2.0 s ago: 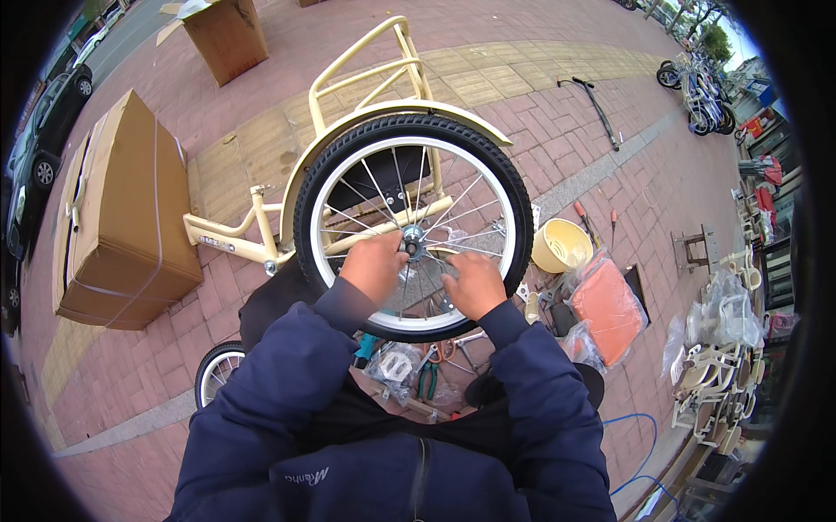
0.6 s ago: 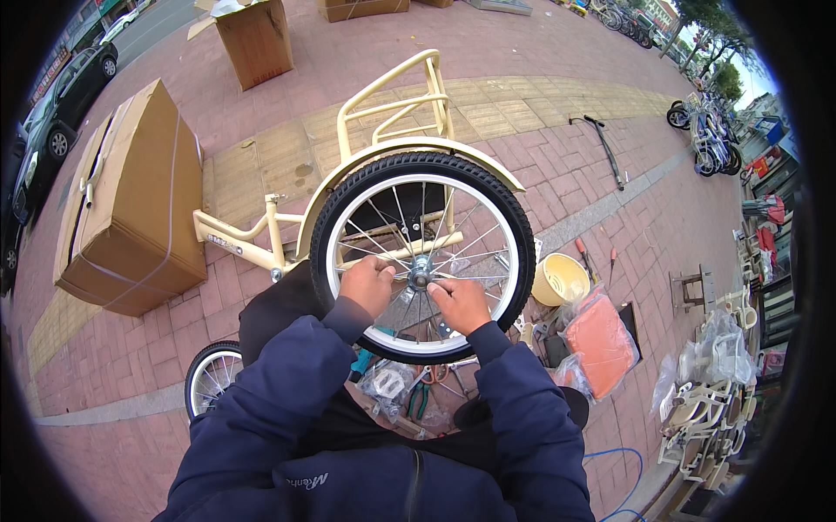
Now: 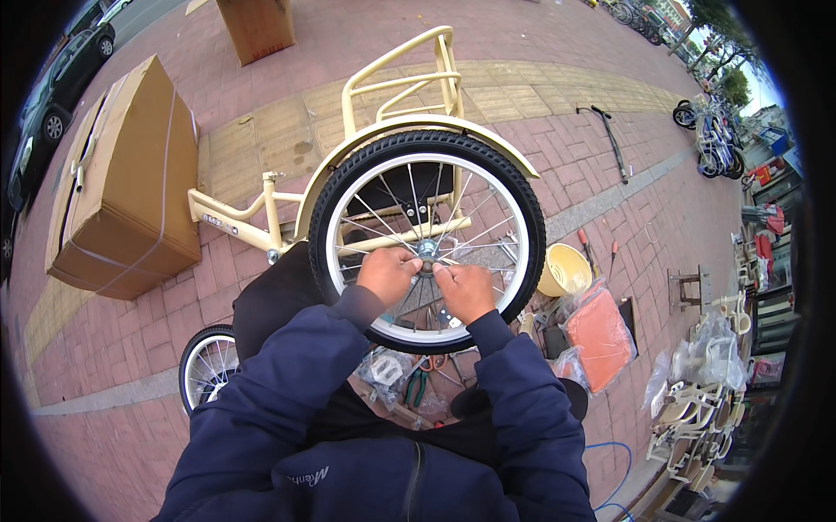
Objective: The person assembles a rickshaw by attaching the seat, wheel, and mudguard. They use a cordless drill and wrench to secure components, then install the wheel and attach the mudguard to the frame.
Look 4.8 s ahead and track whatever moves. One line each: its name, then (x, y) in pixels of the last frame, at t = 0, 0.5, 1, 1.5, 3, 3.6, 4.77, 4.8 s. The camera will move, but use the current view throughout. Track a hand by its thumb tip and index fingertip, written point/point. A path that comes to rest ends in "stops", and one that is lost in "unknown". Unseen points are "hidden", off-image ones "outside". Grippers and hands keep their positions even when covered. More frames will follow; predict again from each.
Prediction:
left hand: (415, 262)/(411, 263) (418, 270)/(411, 267) (416, 268)/(408, 272) (412, 251)/(418, 272) (434, 266)/(427, 277) (414, 259)/(405, 261) (415, 236)/(432, 225) (415, 235)/(432, 224)
right hand: (436, 268)/(445, 283) (435, 270)/(445, 282) (437, 269)/(446, 285) (441, 276)/(448, 280) (434, 285)/(440, 273) (433, 267)/(445, 290) (427, 279)/(448, 278) (429, 279)/(450, 279)

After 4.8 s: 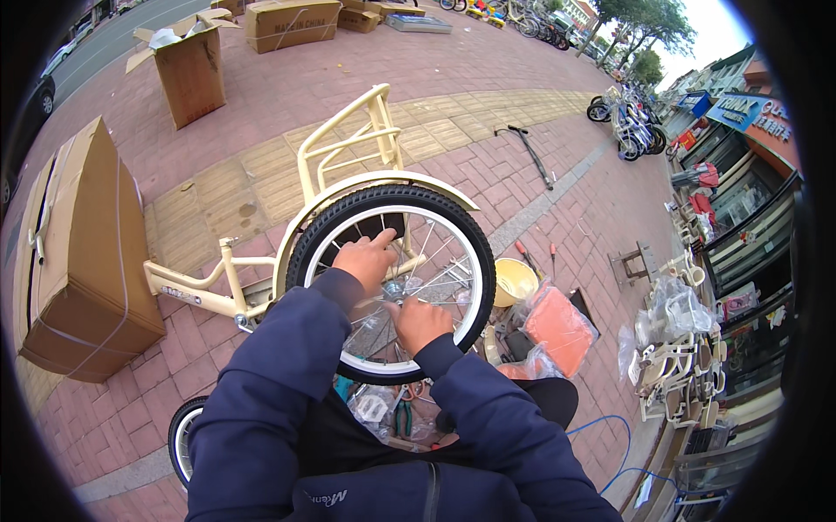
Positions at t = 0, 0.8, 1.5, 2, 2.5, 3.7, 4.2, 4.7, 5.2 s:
cream rickshaw frame with seat: (342, 224) (342, 224) (342, 224) (342, 224) (342, 224) (392, 234) (458, 184) (447, 202) (440, 211)
spoked wheel with black tire: (391, 283) (391, 284) (390, 283) (391, 284) (395, 288) (426, 341) (411, 305) hidden hidden
left hand: (375, 277)/(388, 265) (375, 288)/(392, 257) (375, 278)/(386, 261) (376, 282)/(388, 261) (363, 216)/(359, 203) (419, 227)/(402, 234) (448, 170)/(434, 169) (431, 184)/(424, 170) (392, 188)/(380, 178)
right hand: (395, 314)/(413, 310) (388, 308)/(410, 311) (388, 307)/(410, 308) (392, 304)/(410, 315) (394, 312)/(413, 319) (448, 212)/(468, 200) (541, 195)/(562, 194) (454, 223)/(479, 226) (397, 235)/(414, 238)

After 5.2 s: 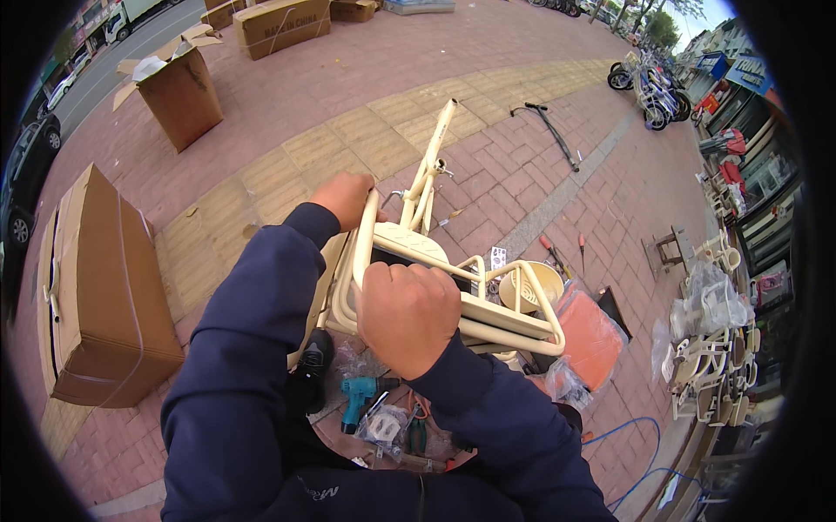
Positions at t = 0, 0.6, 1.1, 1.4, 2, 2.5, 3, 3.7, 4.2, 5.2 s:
cream rickshaw frame with seat: (411, 258) (455, 337) (447, 317) (405, 290) (339, 273) (344, 232) (354, 226) (349, 224) (352, 223) (356, 226)
spoked wheel with black tire: hidden (320, 314) (322, 327) (286, 315) (216, 287) (255, 247) stops
left hand: (378, 210)/(365, 197) (412, 289)/(424, 302) (317, 198)/(344, 211) (313, 164)/(332, 153) (242, 172)/(242, 170) (349, 249)/(346, 234) (356, 236)/(343, 221) (362, 237)/(343, 217) stops
right hand: (367, 287)/(384, 293) (411, 331)/(427, 325) (539, 285)/(533, 289) (528, 250)/(530, 259) (455, 207)/(431, 224) (440, 195)/(430, 217) (419, 323)/(409, 346) (413, 326)/(410, 333) (412, 329)/(409, 335) (403, 338)/(414, 329)

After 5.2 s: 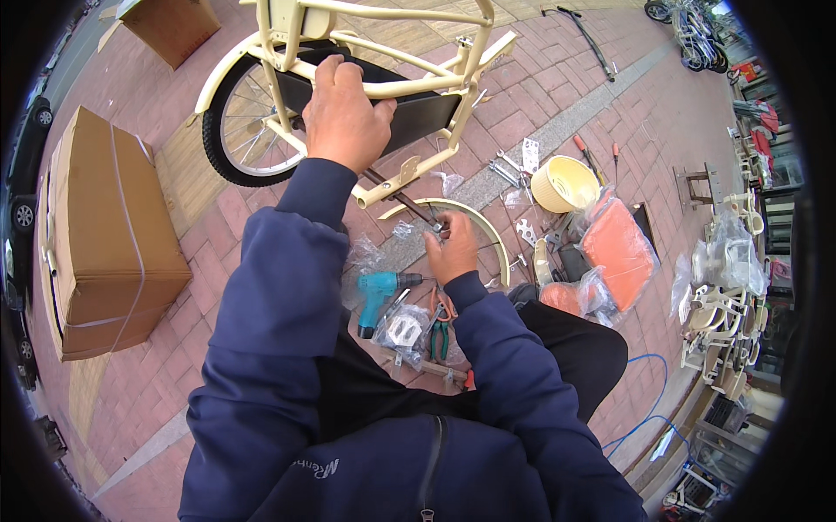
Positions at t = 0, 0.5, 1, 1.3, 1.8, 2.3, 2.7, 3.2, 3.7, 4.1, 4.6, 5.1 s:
cream mudguard with black stays: (473, 215) (473, 215) (477, 220) (471, 215) (621, 144) (623, 199) (612, 187) (588, 209) (527, 254) (509, 244) (504, 269) (505, 264)
small metal axle nut: (440, 230) (442, 264) hidden hidden hidden hidden hidden hidden hidden hidden hidden hidden
small silver bolt: hidden hidden hidden hidden (607, 216) (615, 249) (600, 250) (568, 264) (545, 260) (542, 261) hidden hidden
left hand: (386, 100)/(357, 72) (383, 99)/(353, 71) (372, 101)/(344, 70) (373, 104)/(343, 73) (379, 97)/(365, 74) (379, 122)/(365, 98) (404, 141)/(377, 108) (565, 286)/(563, 250) (537, 241)/(545, 250) (532, 235)/(525, 221) (520, 246)/(514, 265) (520, 238)/(525, 248)
right hand: (430, 226)/(443, 215) (435, 269)/(445, 259) (450, 274)/(449, 275) (464, 242)/(459, 244) (623, 197)/(619, 200) (634, 239)/(627, 235) (622, 231)/(617, 228) (573, 239)/(558, 254) (558, 257)/(547, 246) (550, 264)/(545, 244) (533, 270)/(526, 259) (529, 271)/(522, 256)

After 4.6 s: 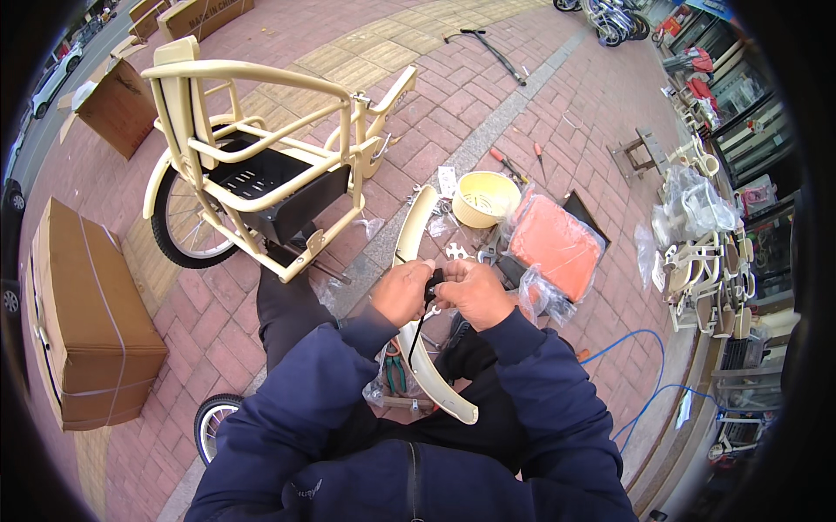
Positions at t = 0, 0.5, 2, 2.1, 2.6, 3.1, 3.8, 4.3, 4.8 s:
cream mudguard with black stays: (408, 294) (408, 289) (405, 285) (412, 285) (422, 290) (420, 287) (425, 287) (415, 279) (402, 265)
left hand: (425, 269)/(427, 289) (421, 262)/(432, 270) (426, 265)/(426, 269) (435, 273)/(433, 275) (427, 282)/(430, 285) (425, 276)/(430, 278) (423, 271)/(431, 279) (421, 263)/(428, 273) (417, 258)/(421, 265)
right hand: (436, 288)/(433, 279) (435, 290)/(429, 278) (444, 271)/(440, 265) (446, 270)/(440, 265) (439, 273)/(436, 277) (438, 271)/(437, 275) (437, 269)/(434, 274) (443, 249)/(430, 271) (431, 262)/(426, 274)

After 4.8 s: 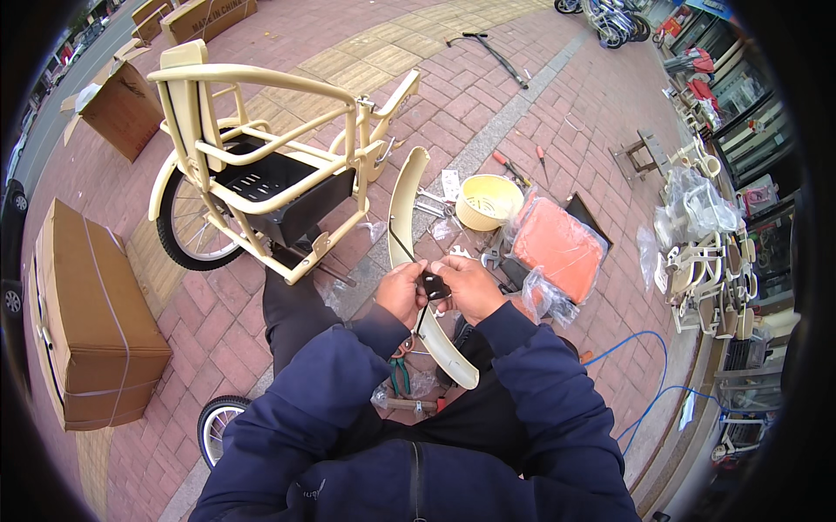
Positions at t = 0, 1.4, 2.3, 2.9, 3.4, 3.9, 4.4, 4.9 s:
cream mudguard with black stays: (406, 268) (416, 275) (427, 282) (407, 275) (401, 262) (470, 223) (388, 201) (423, 183)
small silver bolt: hidden (428, 286) (424, 292) (448, 290) hidden hidden hidden hidden
left hand: (421, 261)/(425, 268) (415, 254)/(417, 262) (420, 258)/(421, 268) (416, 254)/(422, 262) (419, 254)/(427, 263) (389, 241)/(397, 266) (400, 265)/(374, 280) (423, 274)/(427, 286)
right hand: (435, 263)/(430, 276) (433, 298)/(428, 287) (430, 299)/(429, 296) (453, 295)/(445, 290) (413, 297)/(418, 286) (465, 246)/(464, 249) (477, 222)/(470, 212) (480, 213)/(494, 200)

